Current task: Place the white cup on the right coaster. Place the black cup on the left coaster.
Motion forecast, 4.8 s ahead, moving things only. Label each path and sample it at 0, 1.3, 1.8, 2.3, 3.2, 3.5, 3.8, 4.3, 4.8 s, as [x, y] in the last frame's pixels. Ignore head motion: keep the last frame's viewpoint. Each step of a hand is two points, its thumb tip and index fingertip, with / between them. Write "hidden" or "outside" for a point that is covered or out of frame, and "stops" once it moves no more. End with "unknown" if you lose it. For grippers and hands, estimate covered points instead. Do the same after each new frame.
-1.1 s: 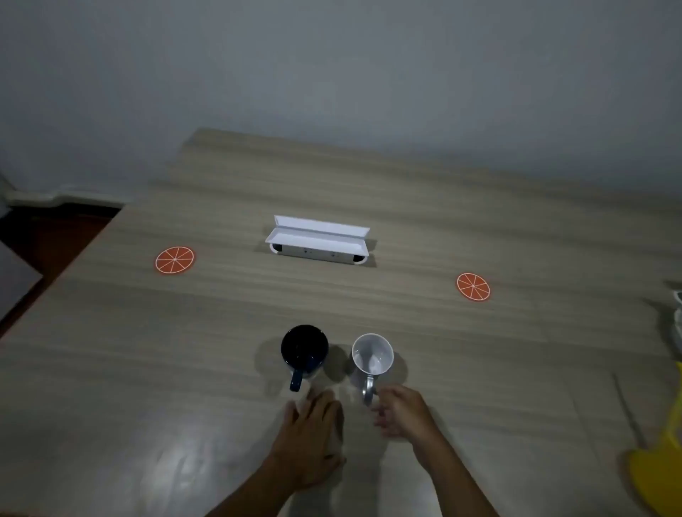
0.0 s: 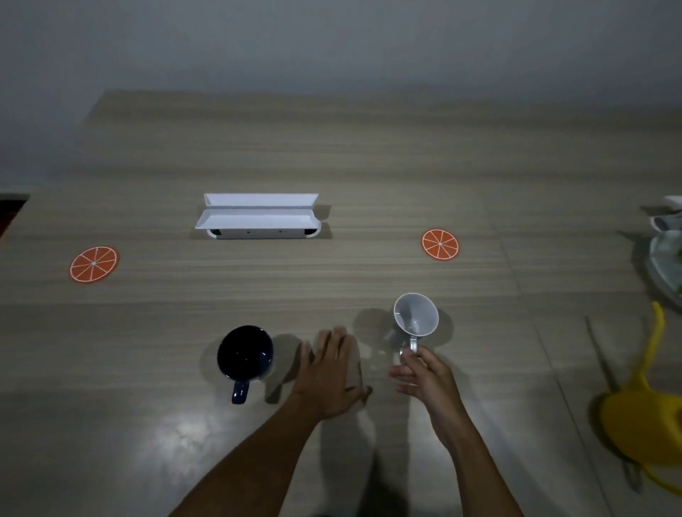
white cup: [415, 319] [458, 226] stops
black cup: [246, 356] [246, 356] [246, 356] [246, 356] [246, 356] [246, 356] [246, 356] [251, 353] [225, 347]
left hand: [370, 385]/[347, 330] [392, 316]/[364, 285] [392, 316]/[364, 286] [391, 315]/[363, 285] [302, 425]/[302, 400] [231, 421]/[229, 416] [230, 403]/[239, 403] [242, 375]/[269, 401] [200, 371]/[228, 378]
right hand: [403, 355]/[398, 356] [457, 243]/[453, 246] [454, 245]/[448, 249] [457, 281]/[460, 272] [345, 419]/[363, 382] [305, 430]/[324, 383] [306, 431]/[324, 383] [305, 430]/[322, 382] [285, 419]/[302, 380]

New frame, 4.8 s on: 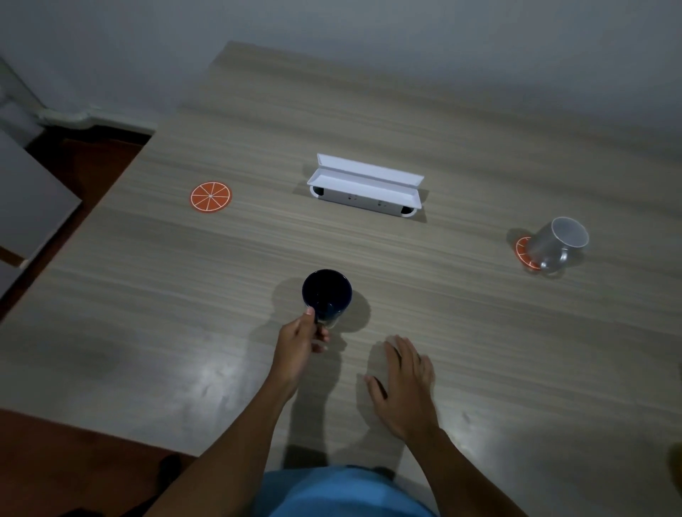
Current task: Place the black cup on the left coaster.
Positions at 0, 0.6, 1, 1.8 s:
black cup: [327, 296] [198, 220] [188, 182] [197, 170]
left hand: [310, 310]/[329, 324] [180, 233]/[205, 243] [169, 191]/[192, 202] [179, 177]/[200, 189]
right hand: [370, 375]/[385, 345] [236, 296]/[263, 263] stops

